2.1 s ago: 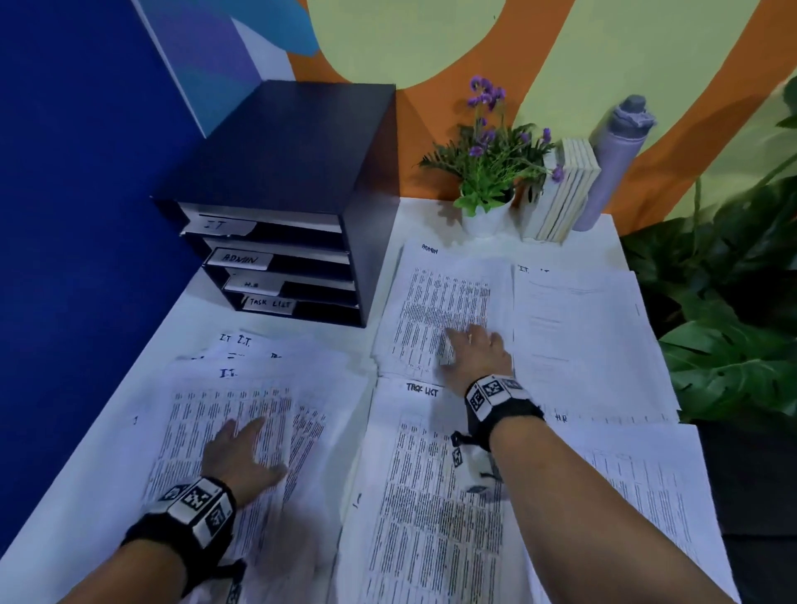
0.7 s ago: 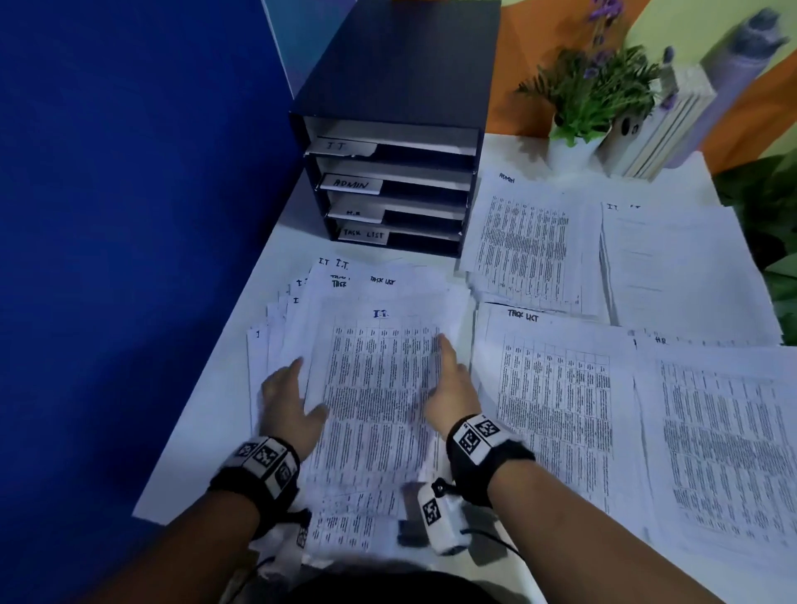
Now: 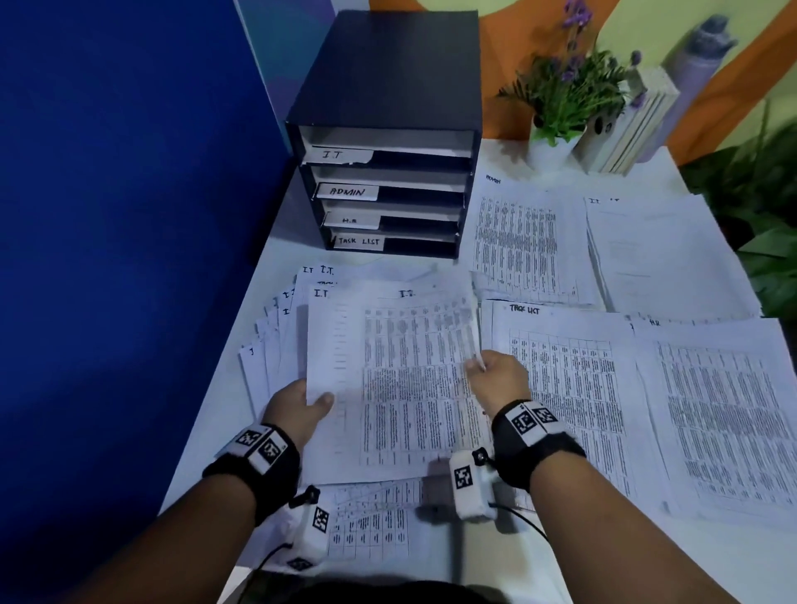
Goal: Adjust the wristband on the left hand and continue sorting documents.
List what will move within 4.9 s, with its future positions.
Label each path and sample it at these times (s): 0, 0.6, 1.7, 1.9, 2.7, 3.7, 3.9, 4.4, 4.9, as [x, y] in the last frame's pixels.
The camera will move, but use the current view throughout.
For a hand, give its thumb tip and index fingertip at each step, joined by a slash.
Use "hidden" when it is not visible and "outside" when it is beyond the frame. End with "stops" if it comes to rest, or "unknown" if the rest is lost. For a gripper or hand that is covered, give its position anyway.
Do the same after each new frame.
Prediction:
I.T. sheets with printed table: [413, 380] [448, 354] [476, 328] [488, 322] [658, 273] [689, 255] stops
Task List sheets: [379, 289] [379, 289] [368, 311] [395, 290] [541, 290] [573, 316] [581, 329] [559, 355] [546, 384]
hole-punched I.T. sheet: hidden hidden [338, 186] [379, 175] [435, 165] [457, 188] [424, 189] [408, 195] [417, 308]
left hand: [329, 391]/[325, 387] [335, 361]/[322, 347] [349, 339]/[342, 312] [408, 335]/[398, 308] [516, 315]/[503, 296] [509, 308]/[512, 307] [481, 327]/[478, 326] [457, 338]/[452, 341] [409, 330]/[408, 334]
right hand: [469, 357]/[474, 363] [509, 356]/[524, 353] [530, 329]/[534, 329] [557, 306]/[576, 280] [750, 302]/[737, 277] [648, 307]/[673, 322] [662, 320]/[686, 337] [638, 334]/[642, 341] [636, 360]/[645, 373]

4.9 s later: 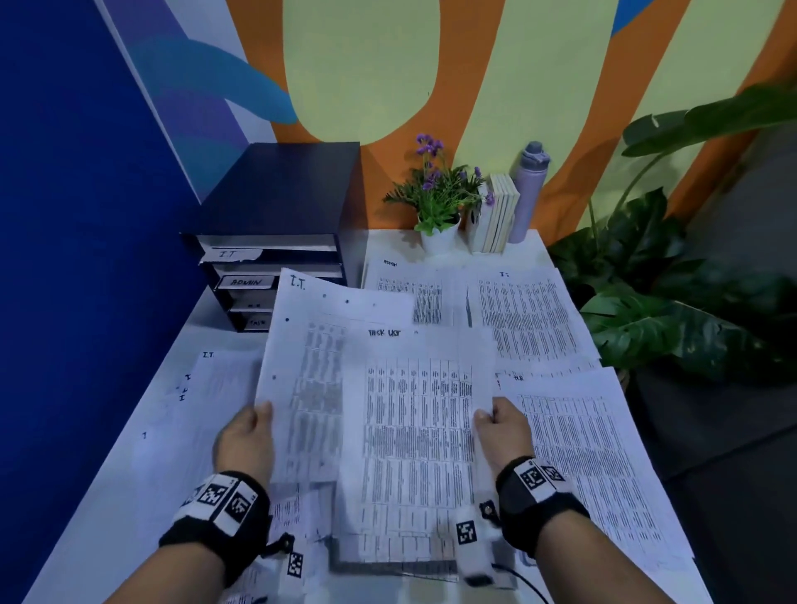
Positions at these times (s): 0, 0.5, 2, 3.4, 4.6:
Task List sheets: [415, 442] [421, 458] [415, 446] stops
hole-punched I.T. sheet: [318, 380] [318, 341] [530, 314] stops
bunch of faintly printed I.T. sheets: [212, 411] [212, 411] [212, 411] [210, 452] [206, 454]
left hand: [263, 400]/[272, 405] [249, 378]/[259, 390] [270, 450]/[253, 421] [178, 487]/[168, 468] [181, 453]/[173, 448]
right hand: [483, 412]/[485, 423] [452, 405]/[459, 383] [503, 346]/[494, 332] [329, 447]/[325, 437] [334, 427]/[330, 418]

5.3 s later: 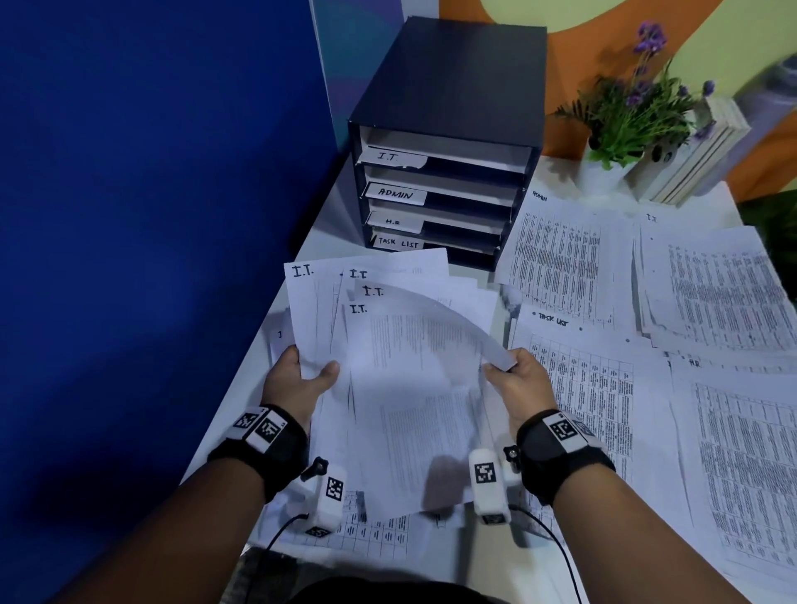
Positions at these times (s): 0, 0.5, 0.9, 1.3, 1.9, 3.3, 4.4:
bunch of faintly printed I.T. sheets: [415, 396] [415, 403] [422, 409] [409, 440] [478, 354] [752, 280] [738, 292]
Admin sheets: hidden hidden [343, 301] [343, 301] [399, 259] [635, 341] [647, 373]
single H.R. sheet: hidden hidden hidden hidden hidden [575, 232] [516, 292]
left hand: [335, 362]/[326, 349] [315, 346]/[321, 341] [334, 360]/[345, 376] [338, 391]/[331, 393] [366, 329]/[395, 316] [583, 330]/[605, 296] [523, 337]/[510, 267]
right hand: [483, 369]/[494, 365] [479, 369]/[478, 352] [480, 370]/[500, 330] [477, 395]/[481, 375] [556, 326]/[573, 339] outside [725, 315]/[673, 299]

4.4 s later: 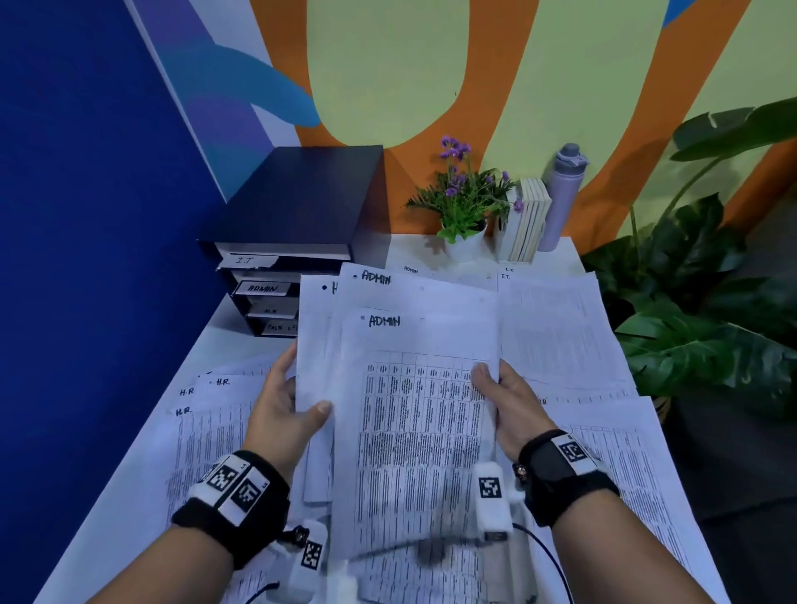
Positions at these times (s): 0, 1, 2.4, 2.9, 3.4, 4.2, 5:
Admin sheets: [415, 423] [389, 387] [431, 322] stops
single H.R. sheet: [316, 367] [322, 290] [390, 395] [583, 496] [600, 503] stops
bunch of H.R. sheets: [212, 455] [212, 455] [212, 455] [212, 455] [212, 455] [212, 455] [280, 456]
left hand: [327, 406]/[304, 347] [316, 365]/[313, 380] [350, 386]/[355, 357] [439, 542]/[449, 463] [443, 565]/[465, 499] [211, 544]/[154, 489] [212, 491]/[181, 466]
right hand: [472, 363]/[465, 352] [445, 333]/[452, 357] [441, 396]/[458, 364] [643, 498]/[671, 441] [556, 516]/[541, 464] [301, 501]/[294, 497] [359, 438]/[352, 447]

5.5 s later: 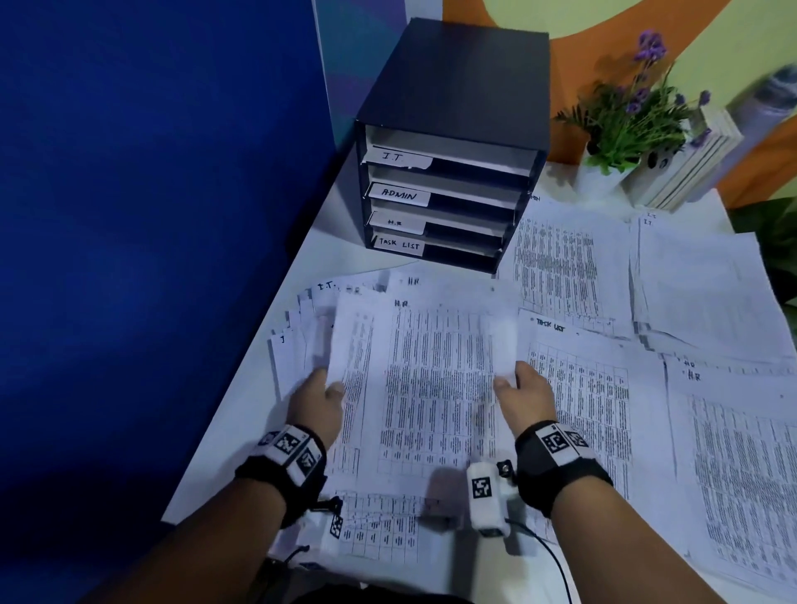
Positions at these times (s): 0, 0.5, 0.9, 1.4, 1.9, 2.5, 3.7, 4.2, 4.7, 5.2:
bunch of H.R. sheets: [433, 392] [427, 381] [430, 389] [420, 443] [444, 419] [429, 435] [426, 455] [450, 418] [458, 402] [435, 385]
left hand: [334, 379]/[333, 376] [337, 371]/[329, 359] [329, 353]/[330, 369] [342, 414]/[310, 375] [325, 419]/[302, 381] [324, 393]/[331, 371] [333, 423]/[333, 405] [331, 384]/[322, 371] [324, 364]/[323, 376] [355, 352]/[346, 331]
right hand: [500, 378]/[508, 375] [487, 369]/[479, 365] [491, 375]/[492, 362] [483, 404]/[477, 388] [504, 382]/[503, 370] [487, 387]/[485, 355] [482, 405]/[474, 379] [510, 380]/[515, 356] [514, 366]/[530, 357] [507, 355]/[509, 340]

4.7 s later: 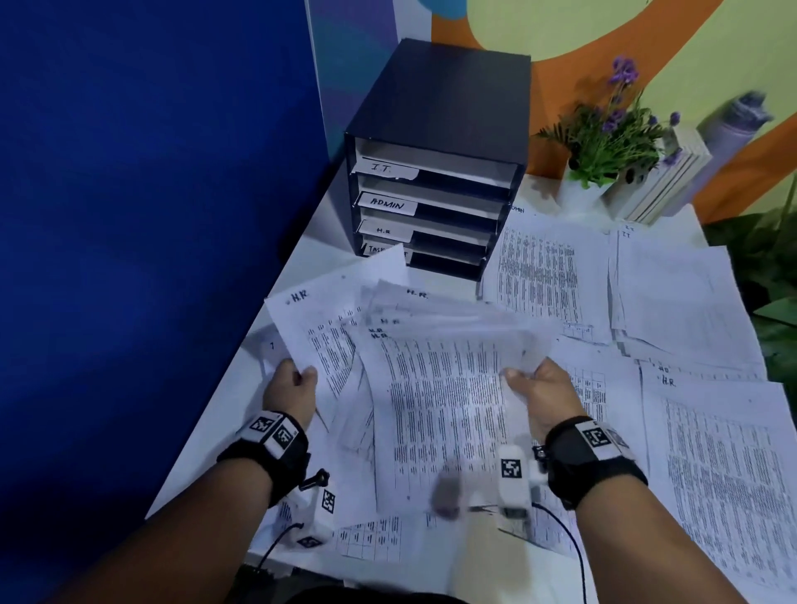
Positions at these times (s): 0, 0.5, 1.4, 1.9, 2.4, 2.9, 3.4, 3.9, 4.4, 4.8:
bunch of H.R. sheets: [442, 405] [420, 387] [419, 285] [397, 300] [503, 345] [685, 450] [721, 470] stops
second bunch of faintly printed I.T. sheets: hidden hidden [374, 415] [374, 415] [374, 415] [374, 415] [374, 415] [374, 415] [371, 425] [388, 405]
left hand: [311, 366]/[310, 378] [341, 353]/[332, 333] [333, 296]/[336, 259] [343, 310]/[337, 294] [434, 345]/[426, 312] [427, 398]/[410, 359] [402, 405]/[381, 368] [333, 436]/[282, 388] [317, 406]/[286, 377] [320, 399]/[311, 381]
right hand: [494, 369]/[510, 360] [487, 358]/[489, 343] [476, 304]/[513, 256] [470, 327]/[485, 275] [599, 342]/[608, 328] outside [642, 414]/[626, 396] [439, 406]/[429, 401] [432, 397]/[439, 389] [447, 384]/[448, 389]

